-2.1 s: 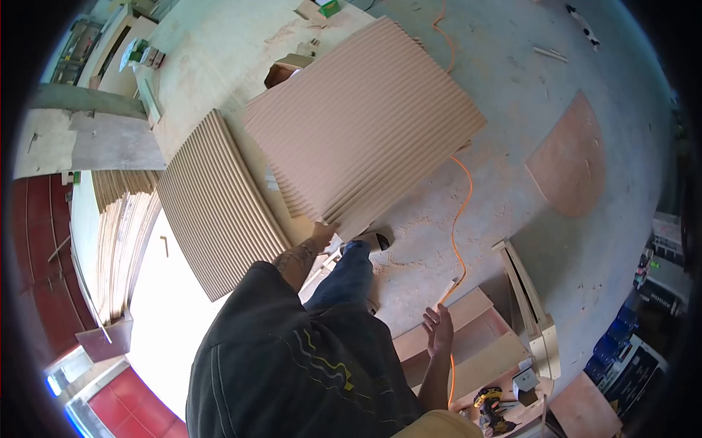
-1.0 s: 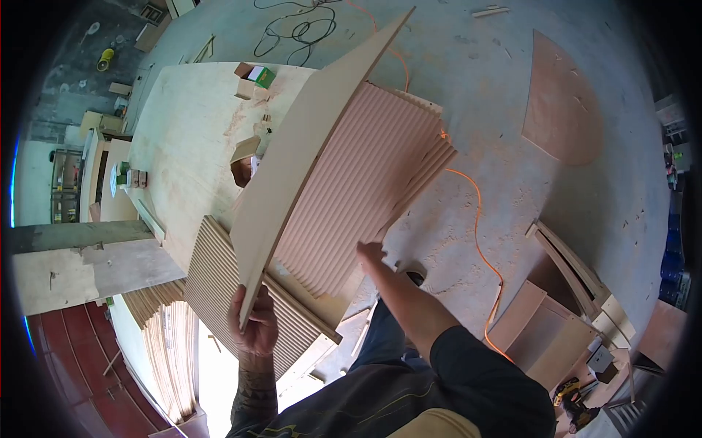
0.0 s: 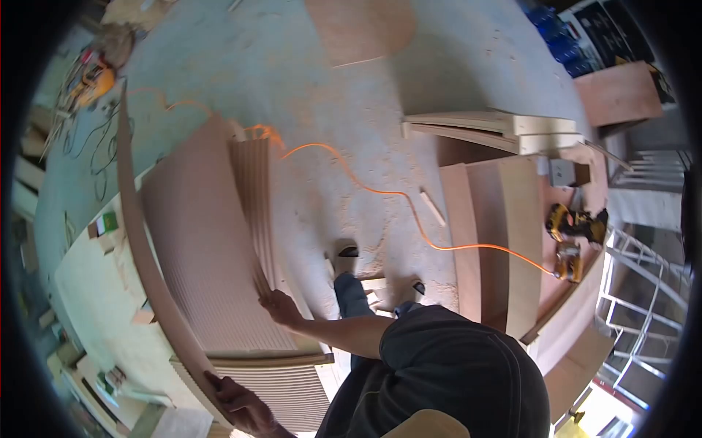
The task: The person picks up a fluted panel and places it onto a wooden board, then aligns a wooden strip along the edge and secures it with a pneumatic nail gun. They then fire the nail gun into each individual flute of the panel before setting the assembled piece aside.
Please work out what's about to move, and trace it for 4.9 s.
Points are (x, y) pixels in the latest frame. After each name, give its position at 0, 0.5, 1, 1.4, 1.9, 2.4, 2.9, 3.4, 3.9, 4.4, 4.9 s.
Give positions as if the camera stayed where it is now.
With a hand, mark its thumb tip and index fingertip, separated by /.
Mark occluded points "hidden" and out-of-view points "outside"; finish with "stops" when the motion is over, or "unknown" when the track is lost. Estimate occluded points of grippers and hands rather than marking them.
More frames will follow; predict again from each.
fluted wooden panel: (145, 257) (197, 267) (233, 248) hidden hidden hidden hidden hidden hidden hidden hidden
fluted wooden panel: (206, 235) (586, 216) (672, 229) (639, 358) (604, 386) (611, 376) (605, 380) (585, 372) (584, 367) stops
left hand: (211, 395)/(207, 373) (241, 361)/(242, 348) (304, 259)/(296, 245) (611, 308)/(612, 291) (559, 319)/(557, 315) (540, 326)/(543, 310) (537, 331)/(543, 315) (536, 319)/(540, 306) (530, 314)/(536, 300) (533, 320)/(539, 309) (534, 321)/(539, 310)
right hand: (259, 299)/(267, 298) (406, 225)/(401, 218) (632, 310)/(625, 292) (590, 385)/(587, 378) (554, 374)/(547, 375) (537, 373)/(535, 373) stops

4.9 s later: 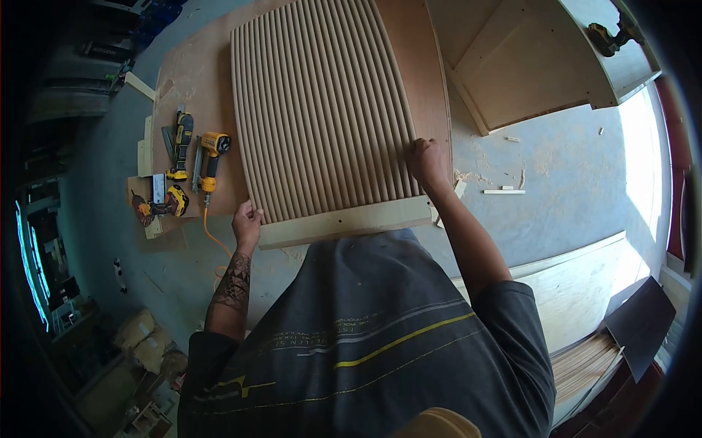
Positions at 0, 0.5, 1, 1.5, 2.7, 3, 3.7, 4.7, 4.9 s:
fluted wooden panel: (321, 107) (315, 108) (313, 104) (320, 108) (335, 93) (334, 93) (324, 93) (315, 97) (314, 102)
yellow pneumatic nail gun: (209, 157) (209, 157) (209, 157) (218, 147) (406, 188) (405, 190) (343, 182) (207, 181) (216, 191)
left hand: (260, 210)/(252, 200) (262, 210)/(254, 203) (208, 203)/(200, 200) (218, 159)/(210, 149) (400, 207)/(387, 196) (398, 209)/(387, 197) (338, 202)/(331, 191) (214, 196)/(205, 187) (224, 205)/(215, 197)
right hand: (413, 147)/(415, 149) (410, 148)/(416, 146) (421, 145)/(430, 145) (418, 148)/(426, 146) (405, 158)/(414, 143) (406, 157)/(415, 142) (399, 118)/(414, 102) (392, 21)/(391, 16) (390, 20)/(391, 16)

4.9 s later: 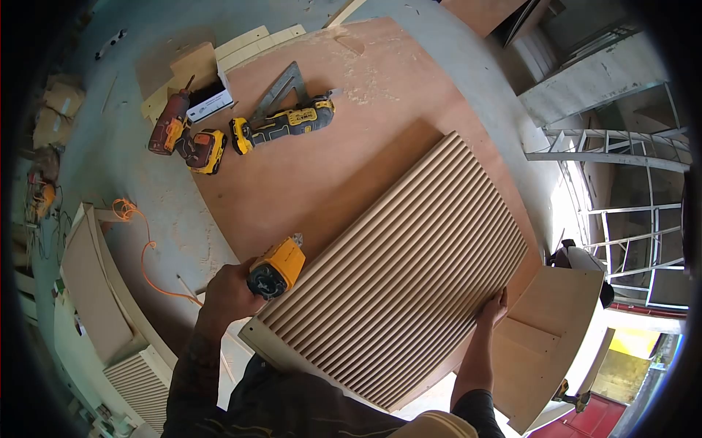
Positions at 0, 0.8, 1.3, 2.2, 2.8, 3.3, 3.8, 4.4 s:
yellow pneumatic nail gun: (275, 269) (297, 248) (480, 250) (541, 254) (542, 256) (523, 288) (517, 295) (479, 344)
left hand: (264, 289)/(264, 265) (291, 272)/(280, 251) (462, 273)/(457, 263) (539, 258)/(534, 257) (539, 261)/(534, 259) (517, 292)/(511, 290) (510, 299)/(504, 297) (470, 349)/(463, 345)
right hand: (502, 290)/(504, 283) (500, 290)/(502, 284) (499, 291)/(502, 286) (500, 294)/(503, 288) (499, 293)/(502, 289) (501, 304)/(506, 301) (441, 359)/(449, 358) (409, 388)/(412, 384)

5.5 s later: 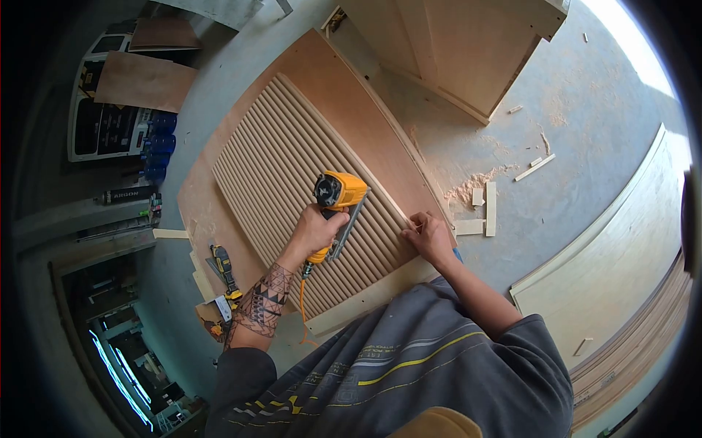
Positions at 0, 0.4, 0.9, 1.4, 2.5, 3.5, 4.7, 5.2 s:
yellow pneumatic nail gun: (338, 201) (365, 219) (364, 216) (210, 247) (195, 189) (210, 224) (215, 248) (241, 270)
left hand: (345, 215)/(343, 213) (370, 236)/(363, 231) (361, 238)/(355, 229) (216, 245)/(220, 246) (196, 186)/(203, 198) (211, 225)/(216, 231) (218, 247)/(224, 255) (244, 273)/(248, 279)
right hand: (405, 230)/(412, 224) (410, 238)/(418, 237) (412, 239)/(418, 232) (261, 238)/(250, 217) (239, 213)/(230, 199) (257, 250)/(250, 233) (263, 260)/(254, 242) (290, 277)/(279, 252)

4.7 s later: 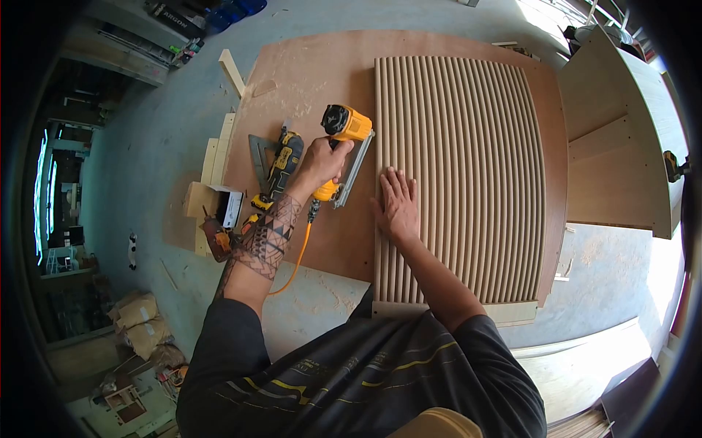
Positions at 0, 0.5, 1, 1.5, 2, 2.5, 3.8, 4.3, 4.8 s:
yellow pneumatic nail gun: (343, 140) (356, 196) (356, 196) (348, 306) (358, 309) (363, 186) (422, 48) (463, 50) (481, 48)
left hand: (352, 144)/(345, 159) (360, 202)/(353, 213) (363, 201)/(354, 208) (351, 321)/(347, 312) (357, 327)/(348, 316) (371, 192)/(364, 203) (432, 46)/(424, 56) (471, 51)/(462, 61) (489, 49)/(481, 57)
right hand: (375, 201)/(384, 175) (402, 245)/(415, 211) (401, 245)/(413, 211) (401, 244)/(414, 210) (400, 243)/(414, 210) (493, 216)/(520, 205) unknown

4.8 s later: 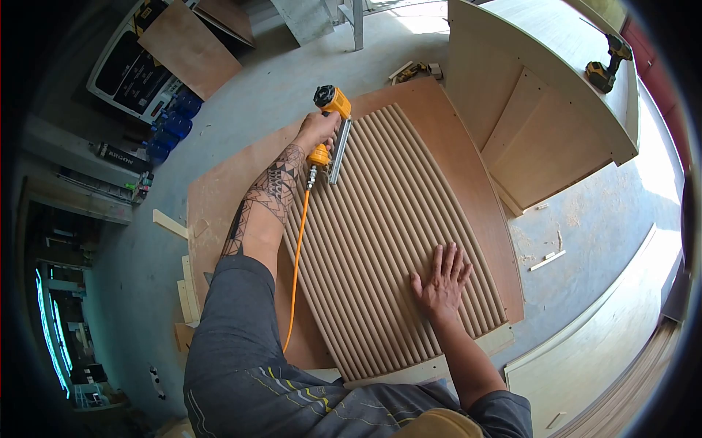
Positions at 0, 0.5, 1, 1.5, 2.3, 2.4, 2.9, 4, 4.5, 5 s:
yellow pneumatic nail gun: (331, 120) (350, 114) (372, 173) (431, 351) (454, 346) (454, 346) (401, 366) (360, 383) (353, 376) (314, 278)
left hand: (339, 116)/(336, 128) (359, 109)/(355, 122) (378, 176)/(373, 187) (427, 369)/(419, 360) (453, 364)/(443, 356) (451, 363)/(441, 356) (399, 382)/(394, 372) (358, 399)/(347, 390) (349, 391)/(343, 379) (319, 288)/(315, 290)
right hand: (416, 275)/(444, 246) (415, 275)/(443, 246) (415, 273)/(443, 246) (469, 287)/(490, 259) (470, 290)/(489, 265) (469, 291)/(488, 265) (469, 289)/(489, 262) (470, 288)/(488, 263) (470, 281)/(491, 257) (466, 275)/(490, 257)

